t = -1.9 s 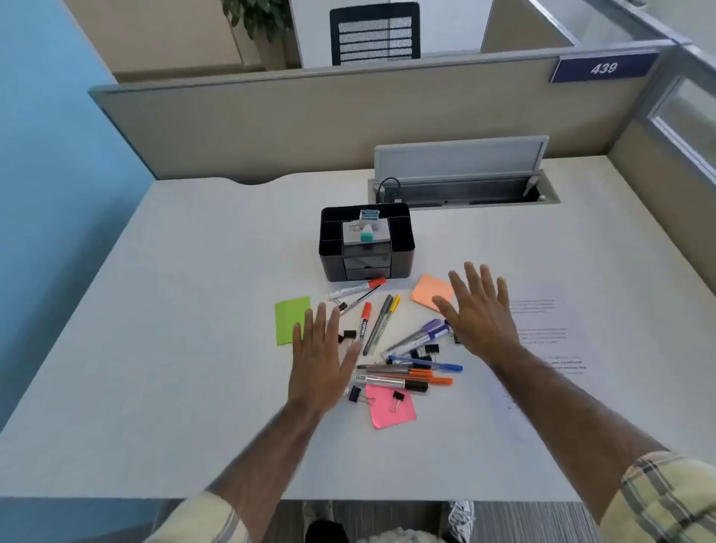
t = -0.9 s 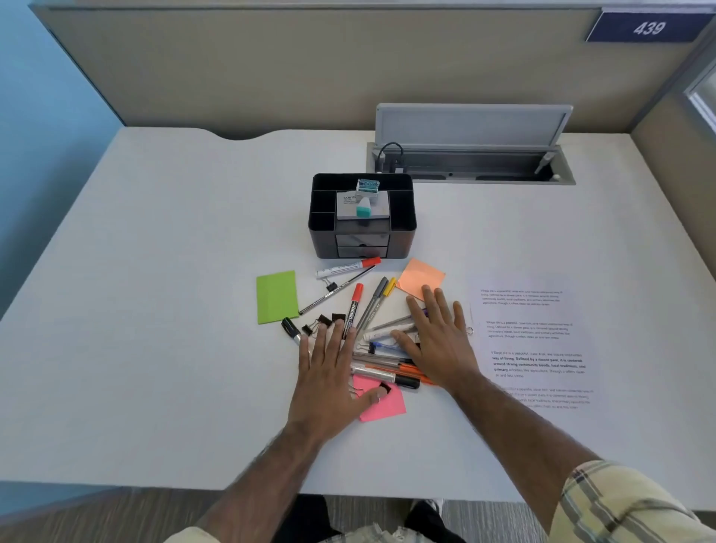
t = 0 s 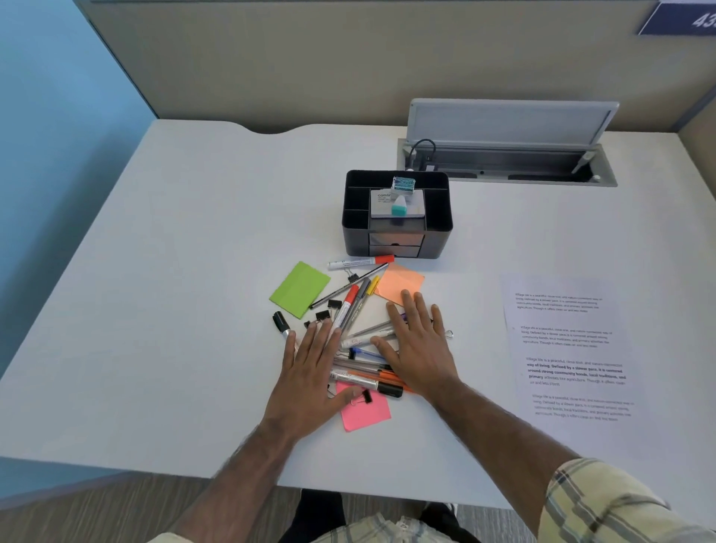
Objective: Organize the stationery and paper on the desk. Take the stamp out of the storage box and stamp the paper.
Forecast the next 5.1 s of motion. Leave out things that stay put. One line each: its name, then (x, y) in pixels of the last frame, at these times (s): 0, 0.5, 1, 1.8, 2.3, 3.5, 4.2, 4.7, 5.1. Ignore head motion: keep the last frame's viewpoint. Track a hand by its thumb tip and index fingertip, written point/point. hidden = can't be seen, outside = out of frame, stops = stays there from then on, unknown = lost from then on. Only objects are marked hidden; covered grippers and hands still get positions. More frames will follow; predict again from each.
green sticky note pad: (300, 289) (289, 277) (278, 269) stops
orange sticky note pad: (399, 284) (369, 285) stops
pink sticky note pad: (364, 409) (345, 414) (344, 414) (337, 402) (333, 394) stops
printed paper sheet: (573, 358) (573, 358) (573, 358) (573, 358) (562, 362) (488, 352) stops
white marker with red cap: (346, 306) (324, 300) (319, 296) stops
white marker with black cap: (368, 383) (352, 390) (353, 388) (341, 376) (334, 369) stops
grey pen with orange cap: (368, 371) (347, 374) (354, 373) (344, 363) (339, 357) stops
orange pen: (392, 381) (362, 383) (368, 384) (366, 367) stops
blue ballpoint pen: (367, 355) (341, 357) (358, 363) (362, 346) stops
pen with purple cap: (375, 328) (350, 329) (359, 324) (351, 317) stops
pen with yellow cap: (362, 302) (339, 296) (335, 292) stops
grey pen: (355, 306) (331, 301) (324, 300) stops
thin silver-black pencil: (348, 286) (317, 283) (313, 283) (313, 283) (313, 283) (313, 283) hidden hidden hidden
pen with black cap: (358, 364) (339, 366) (351, 367) (329, 350) stops
black binder clip: (367, 396) (346, 402) (345, 401) (338, 389) (334, 382) stops
left hand: (360, 385)/(336, 329) (352, 386)/(326, 326) (360, 408)/(331, 336) (391, 388)/(379, 338) (534, 414)/(525, 361) (462, 408)/(448, 344) (370, 231)/(361, 206) (383, 217)/(377, 185) (388, 218)/(386, 182)
right hand: (376, 335)/(391, 302) (348, 335)/(361, 303) (359, 398)/(362, 330) (458, 347)/(474, 311) (586, 394)/(590, 363) (503, 381)/(510, 347) (435, 247)/(421, 223) (399, 221)/(391, 206) (416, 209)/(406, 193)

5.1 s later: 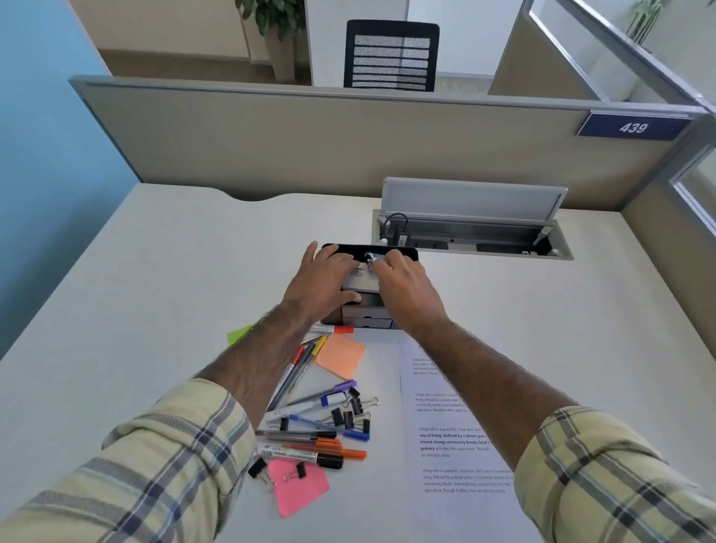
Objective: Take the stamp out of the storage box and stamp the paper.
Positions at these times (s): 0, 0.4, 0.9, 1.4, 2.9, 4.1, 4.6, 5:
teal-handled stamp: (374, 260) (392, 257) (412, 249) (416, 258) (375, 273) (402, 265) (467, 351) (533, 470)
left hand: (360, 294)/(358, 258) (361, 292)/(359, 260) (361, 276)/(358, 262) (353, 244)/(350, 241) (349, 237)/(348, 241) (347, 274)/(349, 273) (415, 345)/(415, 351) (480, 444)/(464, 396)
right hand: (387, 286)/(376, 271) (412, 269)/(402, 260) (432, 255)/(423, 247) (433, 246)/(420, 239) (383, 266)/(364, 257) (415, 263)/(402, 257) (484, 347)/(464, 331) (556, 474)/(533, 471)

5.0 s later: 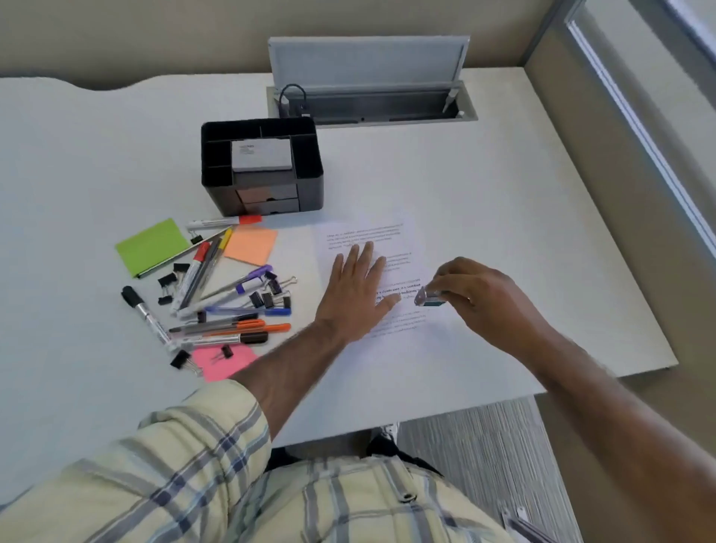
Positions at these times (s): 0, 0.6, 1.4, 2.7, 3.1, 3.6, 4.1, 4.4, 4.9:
teal-handled stamp: (431, 296) (435, 319) (419, 329) (419, 328) (419, 329) (466, 288) (360, 235) (294, 169) (271, 133)
left hand: (393, 294)/(378, 258) (395, 298)/(385, 258) (396, 299)/(384, 257) (395, 299)/(385, 256) (396, 299)/(385, 255) (394, 294)/(382, 253) (304, 227)/(279, 185) (262, 191)/(233, 148) (253, 181)/(230, 141)
right hand: (448, 293)/(429, 295) (453, 319)/(430, 318) (445, 341)/(418, 332) (443, 339)/(418, 331) (443, 339)/(418, 331) (486, 289)/(472, 280) (381, 243)/(358, 229) (317, 195)/(296, 173) (292, 178)/(277, 158)

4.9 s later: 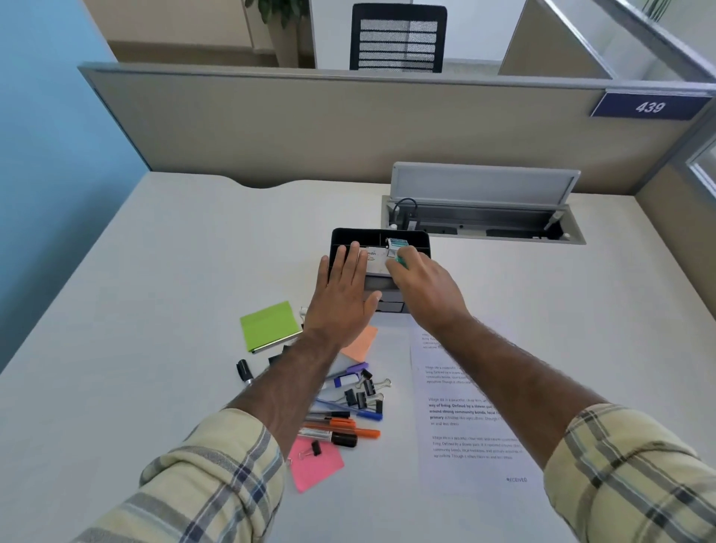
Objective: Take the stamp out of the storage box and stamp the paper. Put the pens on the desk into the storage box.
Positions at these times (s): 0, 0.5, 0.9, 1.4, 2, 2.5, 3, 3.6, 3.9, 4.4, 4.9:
white marker with blue cap: (341, 381) (341, 381) (341, 381) (341, 381) (339, 384) (337, 342) (352, 268) (344, 276) stops
white marker with red cap: (302, 356) (302, 356) (302, 356) (302, 356) (302, 356) (302, 356) (302, 356) (302, 356) (303, 346) (310, 343) (332, 242)
left hand: (374, 290)/(359, 252) (375, 291)/(361, 253) (365, 299)/(348, 260) (318, 365)/(315, 357) (329, 384)/(320, 377) (333, 346)/(327, 342) (280, 331)/(284, 333) (296, 351)/(285, 350) (300, 352)/(288, 352) (306, 349)/(302, 346) (308, 308)/(302, 283)
right hand: (407, 290)/(399, 273) (398, 296)/(392, 276) (400, 298)/(390, 269) (390, 366)/(379, 352) (369, 378)/(362, 369) (349, 336)/(347, 316) (363, 254)/(358, 243) (349, 272)/(339, 263) (349, 269)/(344, 259) (346, 317)/(341, 307) (348, 233)/(338, 225)

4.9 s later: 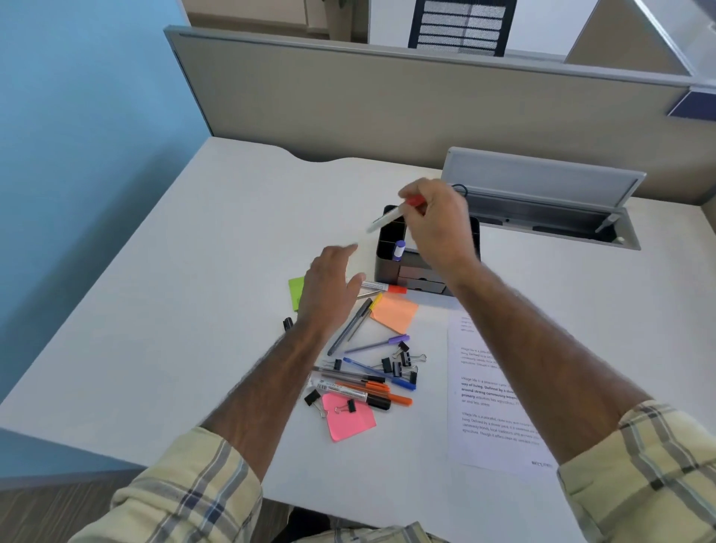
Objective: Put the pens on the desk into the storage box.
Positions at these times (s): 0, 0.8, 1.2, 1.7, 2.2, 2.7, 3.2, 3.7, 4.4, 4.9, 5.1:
white marker with red cap: (395, 213) (397, 229) (396, 235) stops
white marker with red cap: (383, 287) (383, 287) (383, 287) (383, 287) (383, 287) (382, 287) (374, 275) (399, 218) (378, 236) (382, 236) (384, 236)
white marker with black cap: (289, 326) (289, 326) (289, 326) (289, 326) (289, 326) (289, 326) (289, 326) (289, 326) (271, 352) (348, 273) (364, 251)
left hand: (360, 275)/(356, 252) (372, 384)/(370, 373) (366, 359)/(369, 350) (359, 338)/(354, 335) (350, 313)/(341, 315) (343, 289)/(357, 275) (353, 283)/(359, 278) (313, 281)/(317, 283) (290, 348)/(279, 350) (357, 280)/(350, 280) (374, 261)/(371, 249)
right hand: (411, 206)/(402, 197) (409, 222)/(401, 224) (418, 247)/(411, 245) (420, 263)/(414, 264) (419, 262)/(416, 262) (428, 264)/(422, 263) (407, 274)/(406, 255) (414, 209)/(408, 205) (386, 230)/(383, 231) (362, 262)/(356, 248) (391, 233)/(385, 222)

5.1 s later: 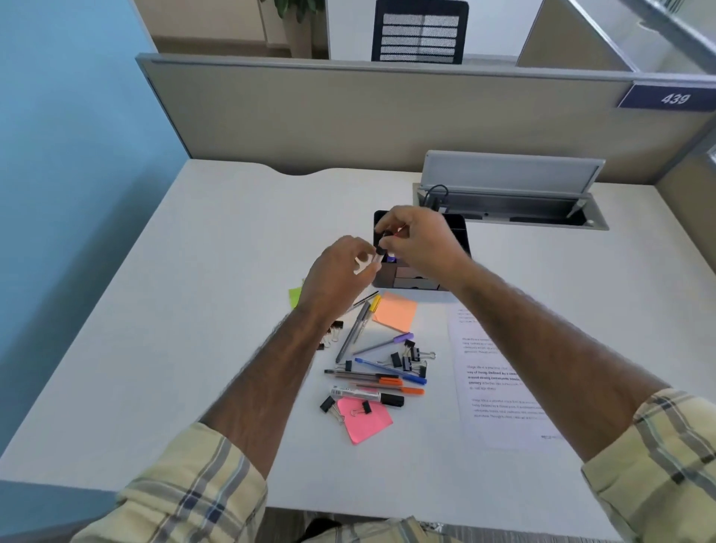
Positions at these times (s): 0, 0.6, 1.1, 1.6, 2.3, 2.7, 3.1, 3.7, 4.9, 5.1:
white marker with black cap: (371, 255) (391, 252) stops
white marker with black cap: (368, 395) (368, 395) (385, 399) (388, 358) (386, 247) (380, 252) stops
grey pen with orange cap: (369, 378) (369, 378) (369, 378) (369, 378) (369, 378) (369, 378) (369, 378) (391, 374) (420, 231) (424, 201)
orange pen: (395, 389) (395, 389) (395, 389) (395, 389) (395, 389) (395, 389) (395, 389) (395, 389) (395, 389) (406, 375)
left hand: (377, 264)/(372, 253) (367, 385)/(364, 378) (379, 390)/(376, 384) (383, 358)/(379, 357) (343, 323)/(345, 321) (365, 353)/(360, 349) (369, 388)/(367, 382) (359, 388)/(365, 388) (380, 341)/(377, 324) (393, 369)/(389, 364)
right hand: (390, 236)/(383, 226) (400, 246)/(388, 245) (415, 258)/(405, 258) (405, 313)/(406, 300) (394, 233)/(387, 235) (391, 246)/(384, 245) (410, 289)/(406, 293) (407, 321)/(401, 322) (434, 228)/(432, 226) (438, 191)/(432, 191)

